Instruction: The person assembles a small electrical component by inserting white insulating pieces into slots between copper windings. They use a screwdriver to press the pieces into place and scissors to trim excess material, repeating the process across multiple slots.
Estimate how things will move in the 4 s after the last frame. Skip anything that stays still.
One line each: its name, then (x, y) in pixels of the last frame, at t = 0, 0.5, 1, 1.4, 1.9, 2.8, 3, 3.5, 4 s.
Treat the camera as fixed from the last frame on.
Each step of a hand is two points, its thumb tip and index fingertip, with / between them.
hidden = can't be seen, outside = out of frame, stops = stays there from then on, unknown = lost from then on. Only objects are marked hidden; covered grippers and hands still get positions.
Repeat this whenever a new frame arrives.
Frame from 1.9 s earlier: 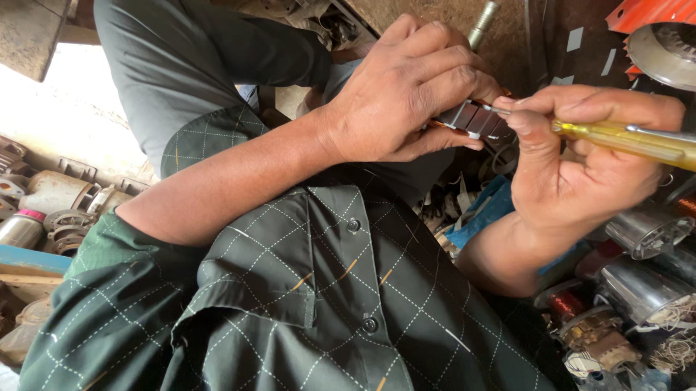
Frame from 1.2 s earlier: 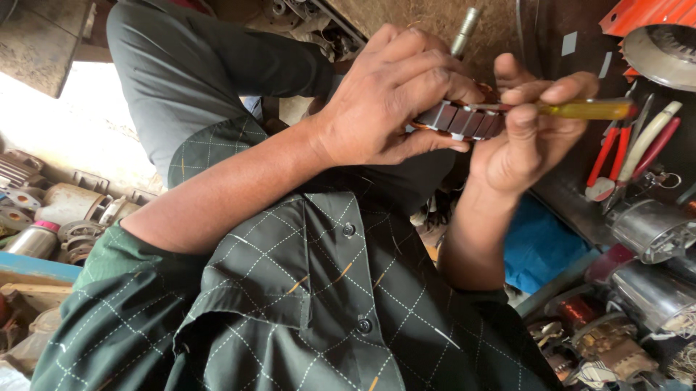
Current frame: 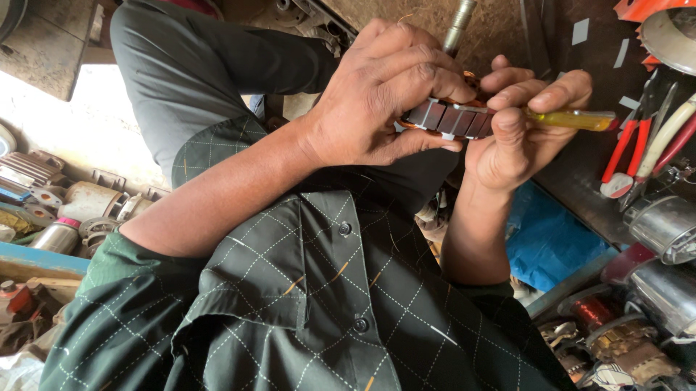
copper-wound stator with shaft: (446, 111) (444, 112) (443, 115) (440, 116) (443, 113) (445, 79) (436, 85) (422, 73) (426, 68)
yellow screwdriver with red cap: (542, 117) (544, 117) (548, 120) (550, 119) (562, 114) (607, 140) (594, 139) (599, 125) (603, 141)
left hand: (446, 153)/(455, 96) (440, 158)/(456, 96) (444, 156)/(458, 99) (448, 154)/(453, 102) (434, 143)/(456, 98) (423, 123)/(432, 46) (443, 114)/(442, 53) (424, 115)/(426, 50) (429, 103)/(419, 43)
right hand: (504, 108)/(543, 94) (501, 108)/(541, 93) (501, 108)/(537, 97) (501, 111)/(536, 99) (509, 105)/(539, 92) (566, 140)/(572, 148) (552, 138)/(568, 143) (569, 121)/(579, 105) (593, 105)/(615, 90)

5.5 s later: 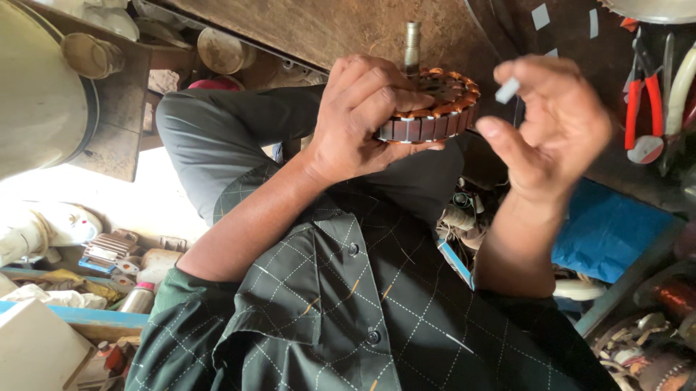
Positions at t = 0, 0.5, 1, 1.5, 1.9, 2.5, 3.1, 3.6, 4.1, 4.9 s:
copper-wound stator with shaft: (426, 111) (393, 87) (404, 80) (410, 74) (406, 86) (408, 91) (421, 106) (436, 88) (440, 84) (417, 93)
small white insulating strip: (507, 91) (447, 43) (450, 44) (454, 45) (457, 46) (472, 57) (458, 56) hidden hidden (620, 12)
left hand: (437, 149)/(424, 98) (401, 120)/(372, 67) (416, 120)/(387, 63) (415, 115)/(396, 66) (400, 134)/(395, 59) (431, 118)/(399, 56) (435, 139)/(406, 71) (436, 126)/(412, 68) (444, 126)/(416, 72) (419, 127)/(403, 64)
right hand: (488, 118)/(523, 64) (431, 100)/(457, 25) (435, 89)/(475, 41) (437, 89)/(473, 27) (450, 80)/(472, 18) (443, 65)/(477, 34) (463, 77)/(462, 57) (473, 70)/(457, 65) (473, 64)/(467, 63) (630, 17)/(639, 1)

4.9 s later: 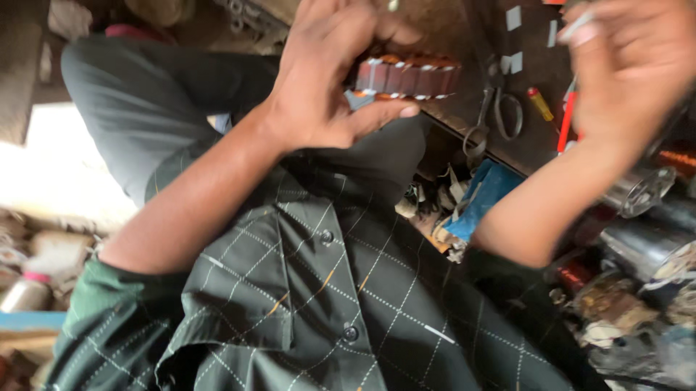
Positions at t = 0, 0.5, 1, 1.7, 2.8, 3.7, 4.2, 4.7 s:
copper-wound stator with shaft: (405, 77) (401, 67) (403, 87) (409, 96) (410, 92) (406, 73) (409, 52) (409, 48)
yellow screwdriver with red cap: (545, 110) (545, 110) (618, 88) (525, 56) (531, 70) (524, 106) (526, 81) (529, 72)
small white insulating strip: (575, 27) (542, 61) stops
left hand: (401, 113)/(395, 44) (384, 115)/(394, 42) (407, 124)/(403, 76) (407, 128)/(409, 82) (403, 124)/(414, 82) (406, 110)/(413, 63) (406, 90)/(402, 40) (410, 80)/(397, 41)
right hand: (580, 34)/(591, 20) (536, 107)/(551, 82) (601, 100)/(617, 70) (474, 70)/(542, 21) (485, 63)/(560, 42) (458, 91)/(544, 73) (463, 68)/(540, 41) (466, 63)/(537, 36)

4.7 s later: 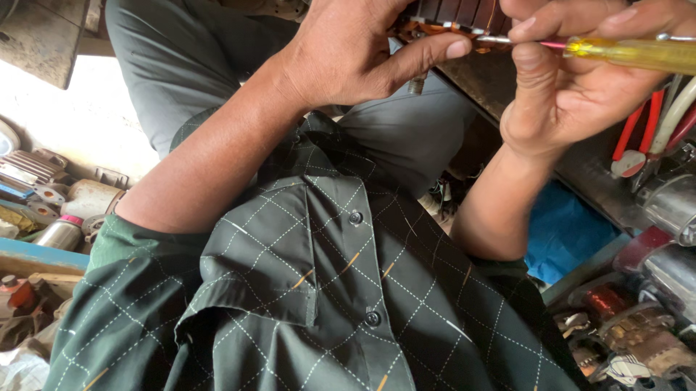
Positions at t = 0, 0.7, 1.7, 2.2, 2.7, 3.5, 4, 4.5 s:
copper-wound stator with shaft: (457, 14) (441, 39) (451, 33) (454, 32) (459, 36) (455, 31) (443, 31) (469, 23)
yellow screwdriver with red cap: (598, 49) (531, 144) (524, 118) (560, 110) (576, 117) (634, 81) (547, 29) (570, 10)
left hand: (452, 53)/(444, 6) (448, 79)/(450, 5) (462, 74)/outside (457, 71)/outside (454, 77)/(472, 4) (460, 63)/(455, 5) (453, 53)/outside (488, 68)/outside
right hand: (521, 38)/(614, 10) (486, 92)/(537, 111) (497, 52)/(543, 87) (516, 42)/(574, 72) (519, 48)/(591, 67) (566, 61)/(575, 39) (469, 59)/(481, 16) (479, 50)/(491, 7)

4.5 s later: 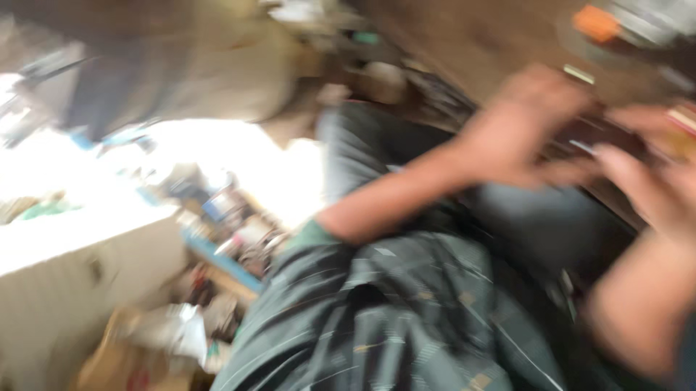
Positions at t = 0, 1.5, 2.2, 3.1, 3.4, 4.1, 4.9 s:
copper-wound stator with shaft: (587, 136) (541, 127) (542, 127) (571, 151) (580, 157) (578, 157) (585, 153)
yellow screwdriver with red cap: (680, 133) outside stops
large metal scissors: hidden (680, 171) (664, 142) stops
small white insulating strip: outside outside outside (611, 201) (588, 172) (595, 173) (600, 177)
left hand: (604, 169)/(609, 103) (536, 151)/(531, 106) (540, 150)/(538, 109) (572, 174)/(573, 135) (576, 192)/(587, 148) (572, 190)/(588, 143) (571, 188)/(606, 163)
right hand: (599, 157)/(612, 126) (640, 230)/(687, 229) outside (603, 216)/(612, 224) (582, 182)/(585, 187) (592, 188)/(588, 186) (602, 183)/(599, 187)

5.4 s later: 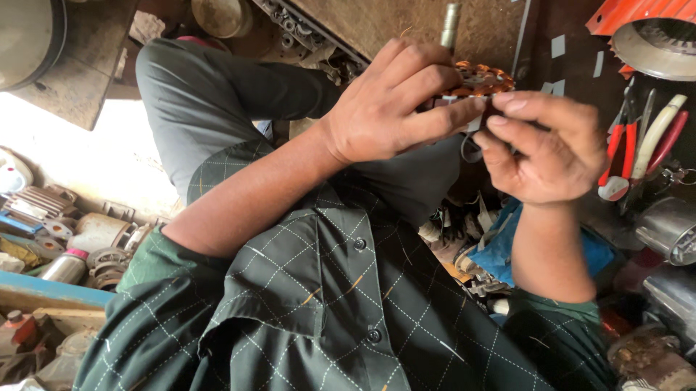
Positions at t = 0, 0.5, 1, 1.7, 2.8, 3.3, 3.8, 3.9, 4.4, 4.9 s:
copper-wound stator with shaft: (462, 92) (469, 88) (473, 89) (475, 92) (477, 82) (460, 82) (479, 52) (481, 34) (465, 61) (466, 63)
small white insulating strip: (475, 122) (483, 115) (489, 113) (490, 123) (489, 104) (473, 95) (494, 48) (495, 39) (488, 70) (478, 89)
left hand: (444, 122)/(478, 100) (458, 122)/(486, 91) (461, 119)/(488, 88) (462, 128)/(488, 101) (463, 120)/(487, 85) (462, 112)/(483, 69) (493, 94)/(508, 36) (497, 86)/(505, 34) (483, 91)/(486, 63) (467, 100)/(465, 79)
right hand: (480, 129)/(495, 118) (484, 120)/(497, 111) (508, 124)/(514, 112) (500, 130)/(518, 111) (504, 108)/(519, 93) (471, 99)/(485, 92) (487, 47)/(486, 35) (488, 36)/(483, 23) (505, 71)/(515, 56) (481, 84)/(488, 85)

